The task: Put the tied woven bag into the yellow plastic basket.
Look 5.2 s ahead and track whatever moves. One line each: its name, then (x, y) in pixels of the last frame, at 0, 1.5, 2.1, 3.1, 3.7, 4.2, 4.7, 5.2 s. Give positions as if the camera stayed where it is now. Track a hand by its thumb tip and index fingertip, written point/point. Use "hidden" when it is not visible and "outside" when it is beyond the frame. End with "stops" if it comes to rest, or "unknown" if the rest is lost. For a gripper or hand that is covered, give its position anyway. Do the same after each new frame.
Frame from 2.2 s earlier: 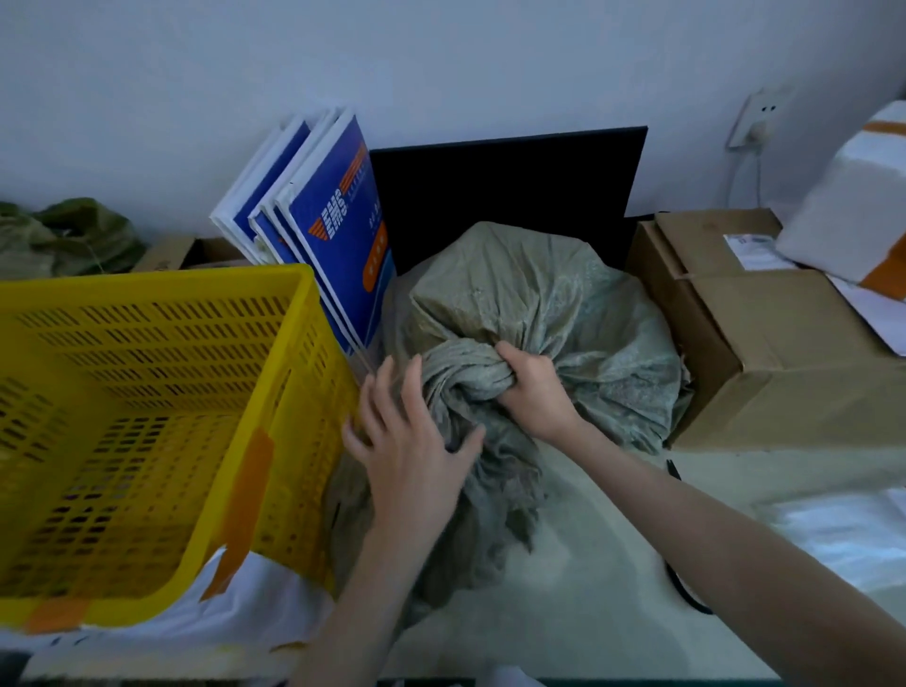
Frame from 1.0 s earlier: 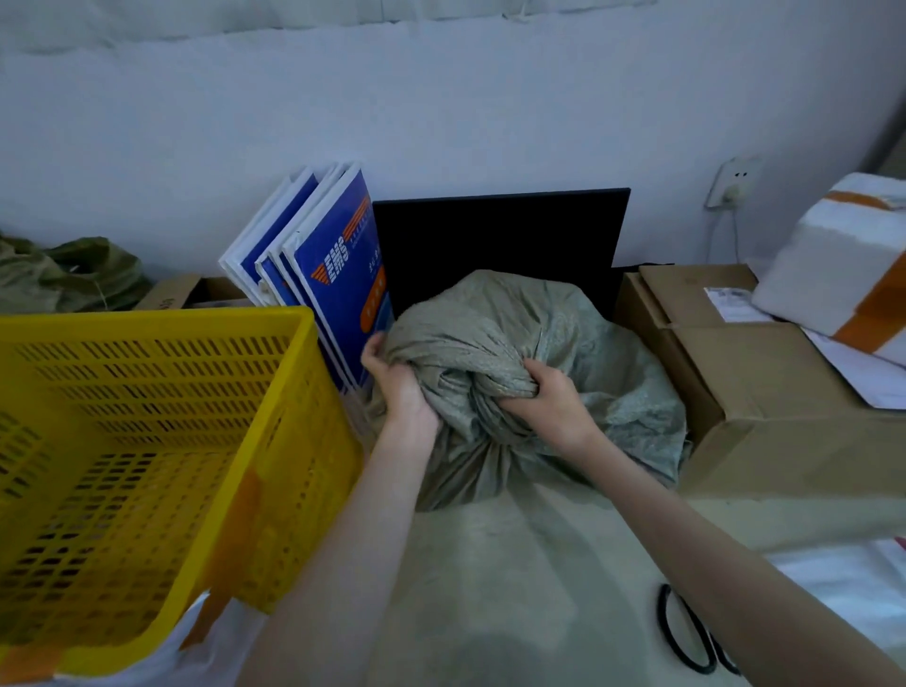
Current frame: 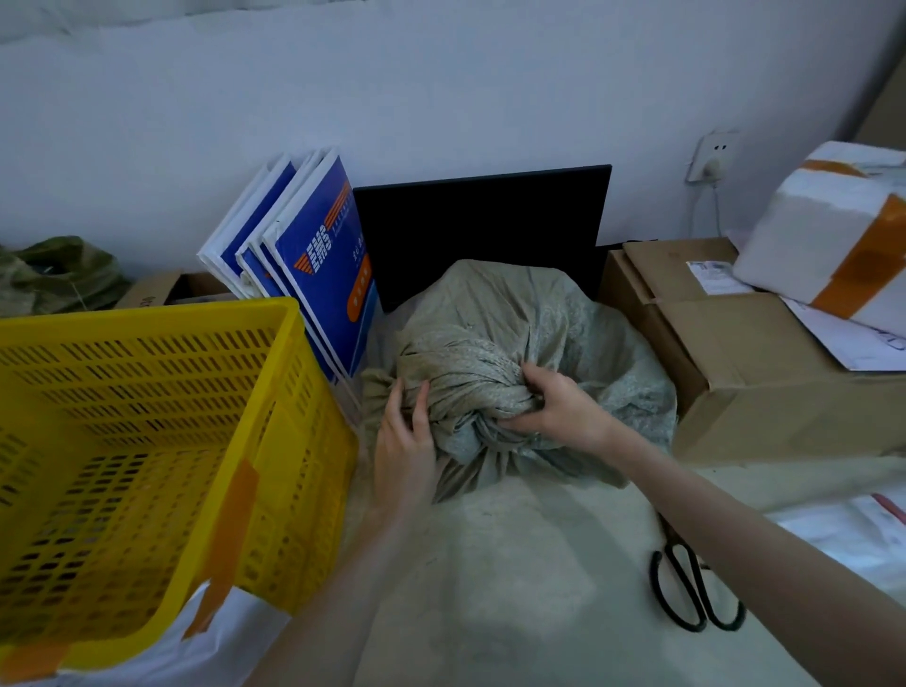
tied gray-green woven bag: (517, 375) (512, 384) (513, 371) (501, 158) outside outside outside outside
left hand: (439, 459)/(420, 383) (408, 447)/(385, 415) (429, 408)/(412, 397) (374, 271)/(336, 229) outside outside outside outside
right hand: (496, 425)/(496, 386) (617, 438)/(611, 423) (621, 415)/(645, 413) (677, 289)/(734, 288) (535, 206)/(580, 217) outside outside outside

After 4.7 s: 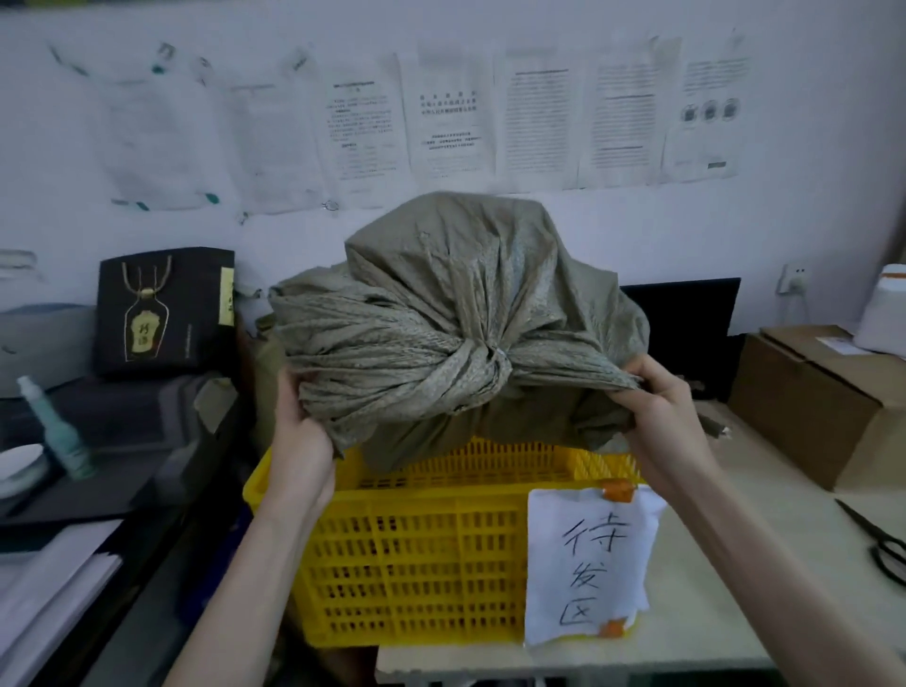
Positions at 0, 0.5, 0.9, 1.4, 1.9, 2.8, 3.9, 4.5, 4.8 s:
tied gray-green woven bag: (460, 329) (464, 363) (471, 375) (470, 380) (466, 379) (475, 362) (467, 419) (461, 434) (462, 433)
left hand: (343, 378)/(317, 337) (353, 407)/(344, 369) (363, 406)/(343, 380) (380, 416)/(359, 417) (366, 432)/(365, 397) (352, 296)/(349, 275) (411, 430)/(409, 385) (380, 473)/(383, 454) (428, 403)/(434, 331)
right hand: (604, 390)/(621, 397) (601, 417)/(629, 422) (595, 429)/(616, 440) (588, 442)/(607, 438) (581, 456)/(572, 455) (571, 288)/(575, 294) (575, 447)/(572, 454) (563, 473)/(554, 466) (593, 385)/(586, 373)

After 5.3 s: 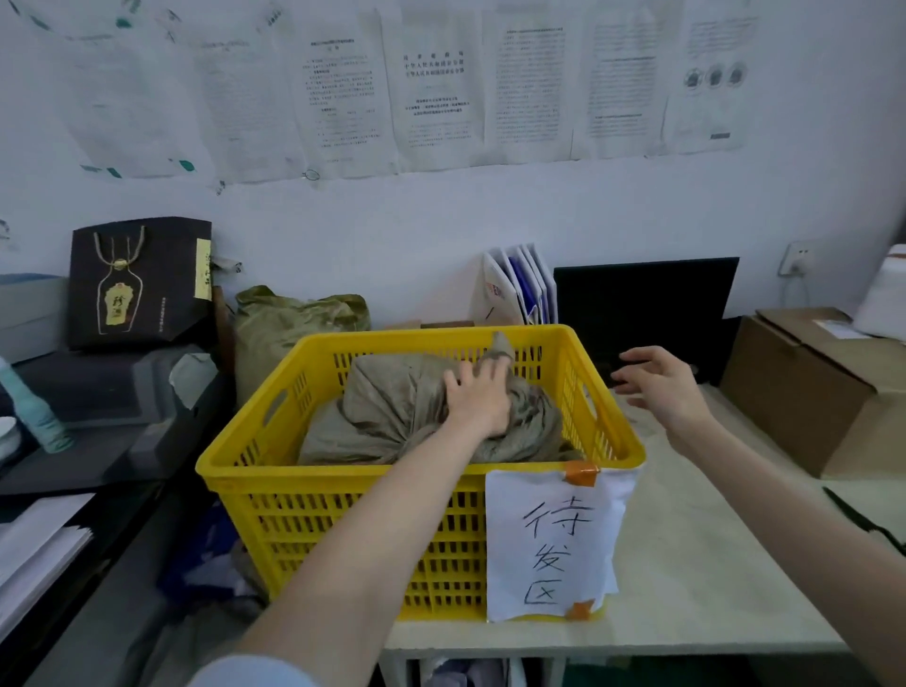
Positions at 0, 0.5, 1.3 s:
left hand: (503, 391)/(503, 355) (504, 387)/(518, 361) (530, 403)/(533, 404)
right hand: (624, 370)/(622, 355) (602, 393)/(595, 383) (616, 394)/(605, 386)

